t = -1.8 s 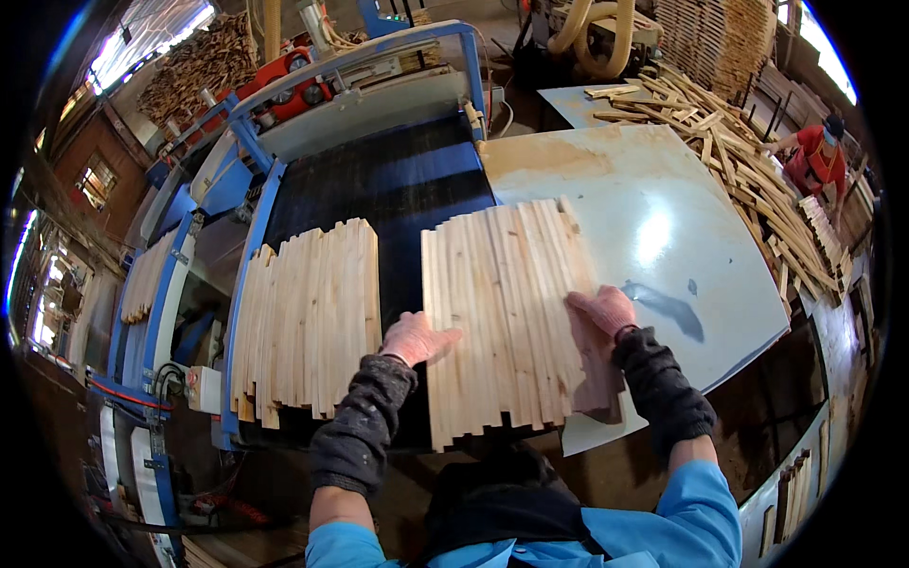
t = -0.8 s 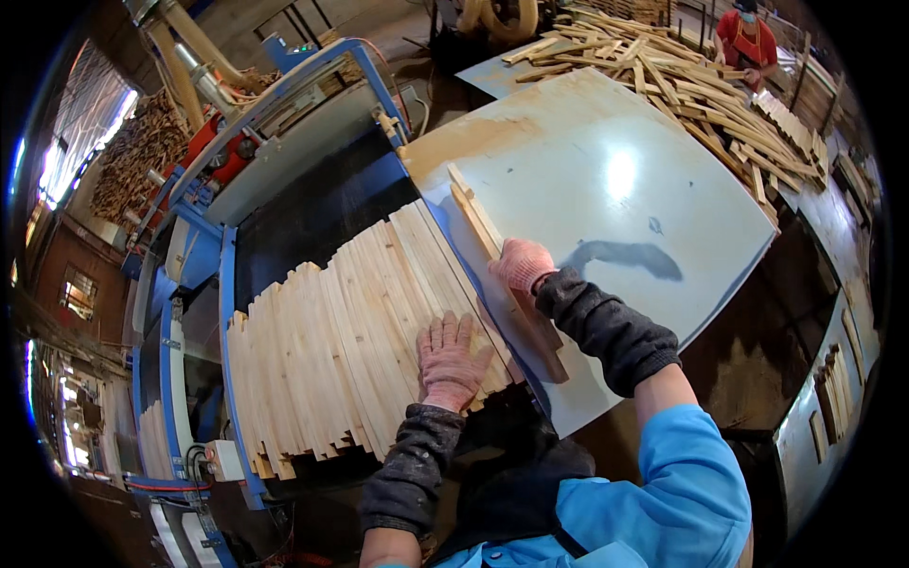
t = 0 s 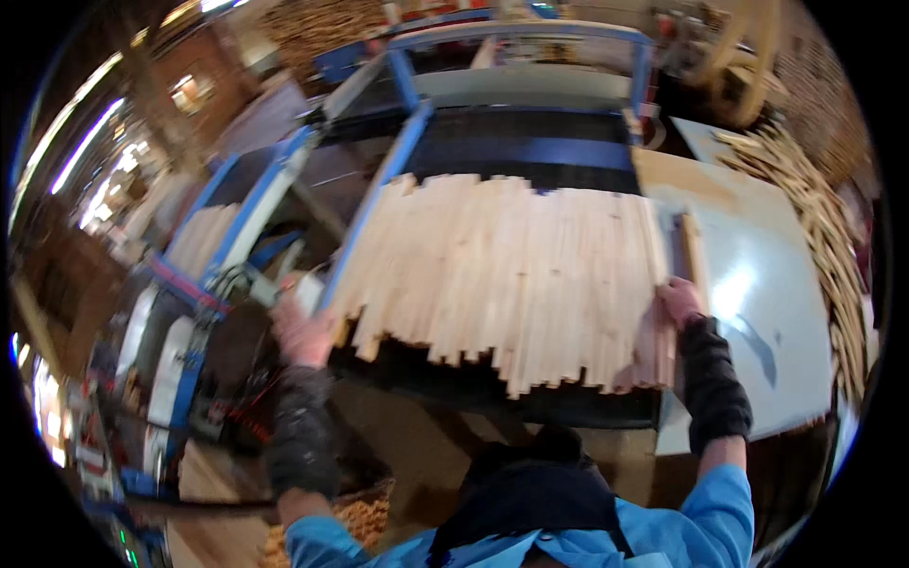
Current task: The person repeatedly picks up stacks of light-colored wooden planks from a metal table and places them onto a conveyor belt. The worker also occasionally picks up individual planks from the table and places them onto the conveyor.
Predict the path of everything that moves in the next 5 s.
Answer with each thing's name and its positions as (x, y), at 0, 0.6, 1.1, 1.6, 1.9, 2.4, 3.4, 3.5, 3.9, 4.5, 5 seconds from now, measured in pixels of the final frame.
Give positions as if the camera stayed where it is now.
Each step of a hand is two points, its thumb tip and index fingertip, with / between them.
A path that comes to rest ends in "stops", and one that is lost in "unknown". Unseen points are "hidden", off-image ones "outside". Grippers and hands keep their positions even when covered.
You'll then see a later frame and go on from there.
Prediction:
small bunch of a few wooden strips: (693, 270) (693, 270) (693, 299) (709, 302) (719, 313) (720, 313) (532, 293) (468, 302) (349, 291) (337, 301) (337, 301)
left hand: (334, 308)/(299, 289) (292, 324)/(265, 300) (384, 375)/(394, 364) (468, 461)/(468, 462) (492, 434)/(489, 437) (481, 430)/(477, 435) (452, 490)/(454, 491) (451, 509)/(448, 500) (422, 535)/(433, 535) (422, 539)/(431, 539) outside
right hand: (661, 289)/(665, 291) (657, 286)/(670, 270) (682, 309)/(696, 285) (680, 354)/(703, 329) (682, 348)/(698, 329) (681, 346)/(700, 324) (550, 321)/(570, 311) (488, 320)/(509, 309) (356, 298)/(390, 287) (389, 363)/(390, 340) (440, 535)/(440, 524)

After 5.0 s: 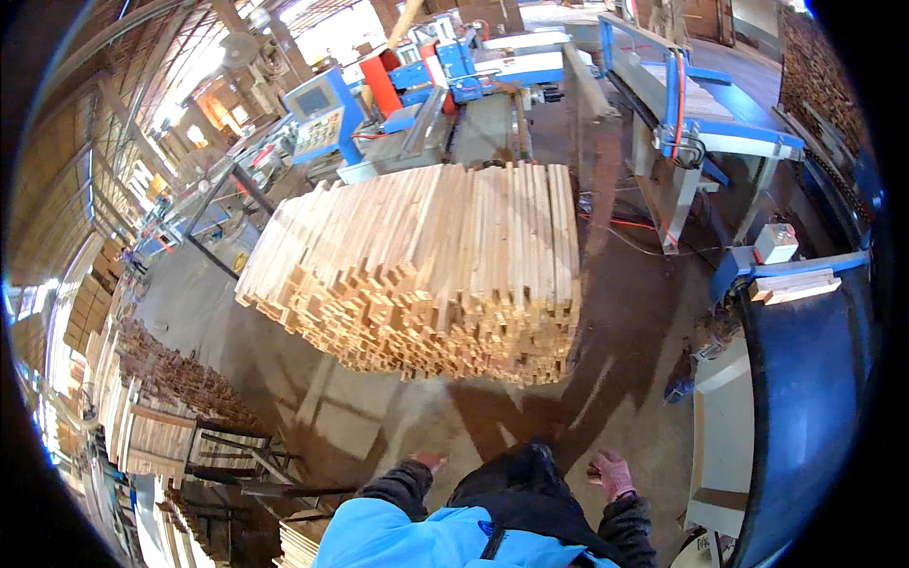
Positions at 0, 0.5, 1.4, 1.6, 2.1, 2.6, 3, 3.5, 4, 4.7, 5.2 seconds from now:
wide batch of pale wooden strips: (447, 227) (447, 227) (404, 241) (406, 246) (418, 258) (419, 316) (424, 343) (492, 309) (724, 456) (781, 446) (803, 349)
left hand: (447, 457)/(444, 457) (326, 293)/(309, 287) (335, 306)/(310, 263) (337, 296)/(315, 262) (335, 256)/(334, 243) (319, 327)/(321, 308) (332, 360)/(342, 360) (375, 350)/(385, 353) (649, 425)/(656, 411) (798, 378)/(791, 378) (790, 304)/(803, 289)
right hand: (597, 456)/(598, 450) (461, 361)/(473, 332) (396, 293)/(422, 246) (421, 280)/(436, 231) (458, 223)/(471, 211) (465, 294)/(476, 282) (461, 350)/(485, 322) (521, 446)/(589, 375) outside/(758, 553) (780, 511)/(790, 506) (820, 402)/(818, 409)

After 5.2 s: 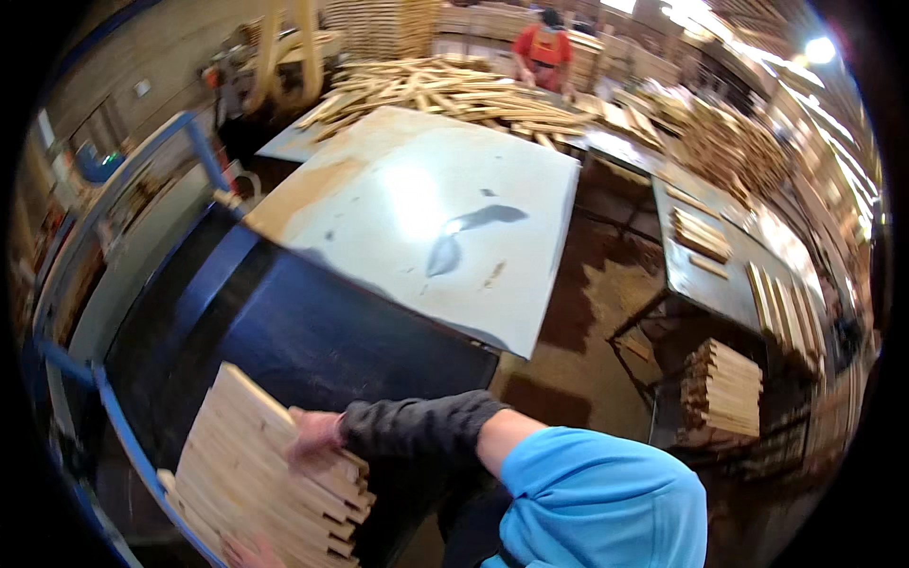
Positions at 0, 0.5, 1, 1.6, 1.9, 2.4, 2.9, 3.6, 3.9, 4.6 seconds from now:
left hand: (264, 541)/(233, 528) (269, 545)/(243, 542) (554, 553)/(540, 551) outside unknown
right hand: (300, 447)/(299, 425) (326, 464)/(316, 421) (525, 517)/(501, 509) outside unknown

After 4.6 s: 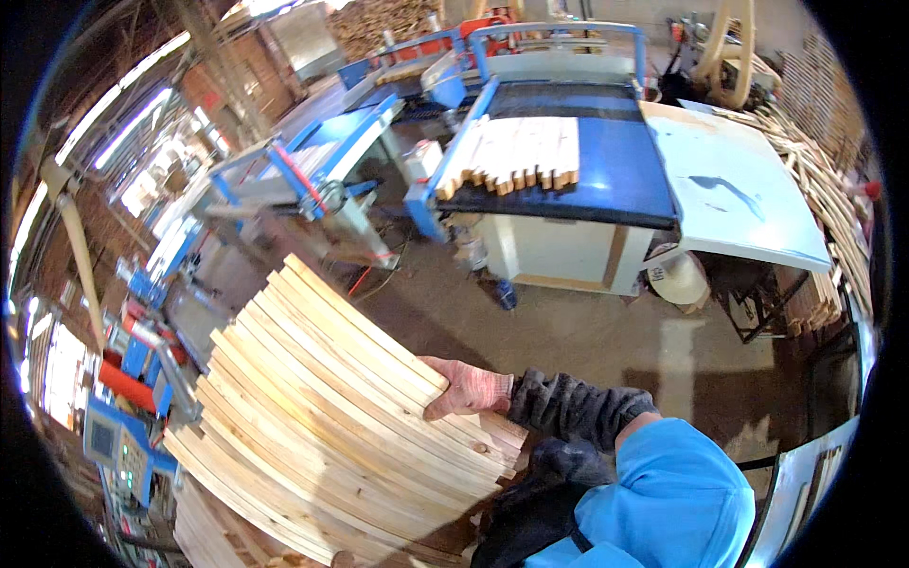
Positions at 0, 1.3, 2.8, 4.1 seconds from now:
wide batch of pale wooden strips: (341, 426) (672, 201) (614, 166) (599, 150)
narrow bunch of several wooden strips: hidden (714, 192) (685, 170) (683, 185)
left hand: (339, 539)/(333, 534) (629, 179)/(613, 185) (655, 188)/(645, 171) (470, 212)/(472, 210)
right hand: (426, 418)/(403, 371) (716, 207)/(716, 207) (676, 167)/(688, 154) (638, 185)/(655, 177)

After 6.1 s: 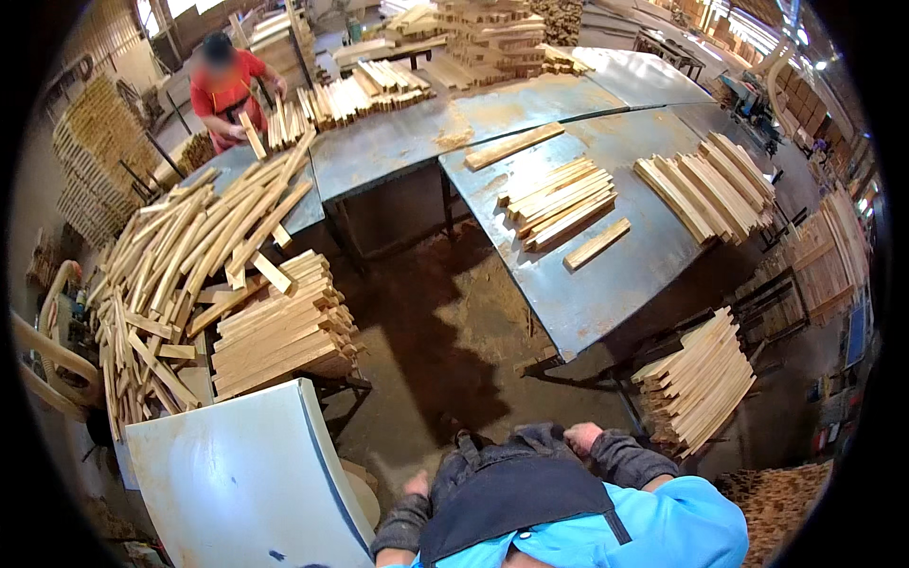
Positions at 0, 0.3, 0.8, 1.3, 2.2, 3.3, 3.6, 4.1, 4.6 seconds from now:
left hand: (427, 470)/(428, 473) (399, 388)/(400, 389) (389, 386)/(386, 384) (364, 268)/(366, 278) (344, 264)/(345, 271) (373, 107)/(358, 110) (377, 103)/(365, 105) stops
right hand: (566, 437)/(567, 437) (539, 393)/(540, 401) (503, 327)/(503, 327) (472, 266)/(478, 272) (432, 239)/(438, 250) (417, 95)/(428, 92) (415, 94)/(422, 94) (406, 88)/(406, 95) (396, 85)/(401, 91)

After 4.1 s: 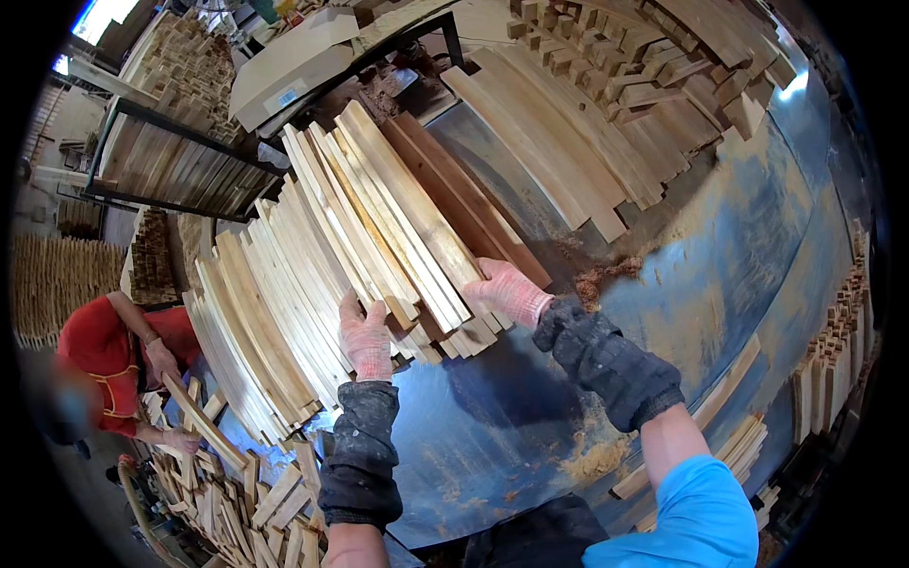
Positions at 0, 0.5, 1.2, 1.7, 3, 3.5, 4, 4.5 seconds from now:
bundle of pale and yellowish wooden strips: (386, 224) (376, 227) (442, 384) (545, 518) (709, 523) (704, 514) (706, 506) (710, 491)
short flat wooden plank: (711, 506) (711, 506) (711, 506) (711, 506) (711, 506) (723, 494) (729, 460) (708, 455)
left hand: (377, 303)/(354, 291) (383, 295)/(362, 290) (428, 438)/(427, 414) (492, 539)/(492, 513) (674, 554)/(663, 548) (686, 523)/(704, 499) (692, 488)/(691, 482) (694, 465)/(688, 457)
right hand: (465, 288)/(463, 276) (429, 262)/(443, 254) (463, 453)/(495, 390) (530, 565)/(576, 521) (681, 550)/(691, 538) (684, 540)/(689, 533) (691, 524)/(703, 516) (699, 511)/(707, 502)

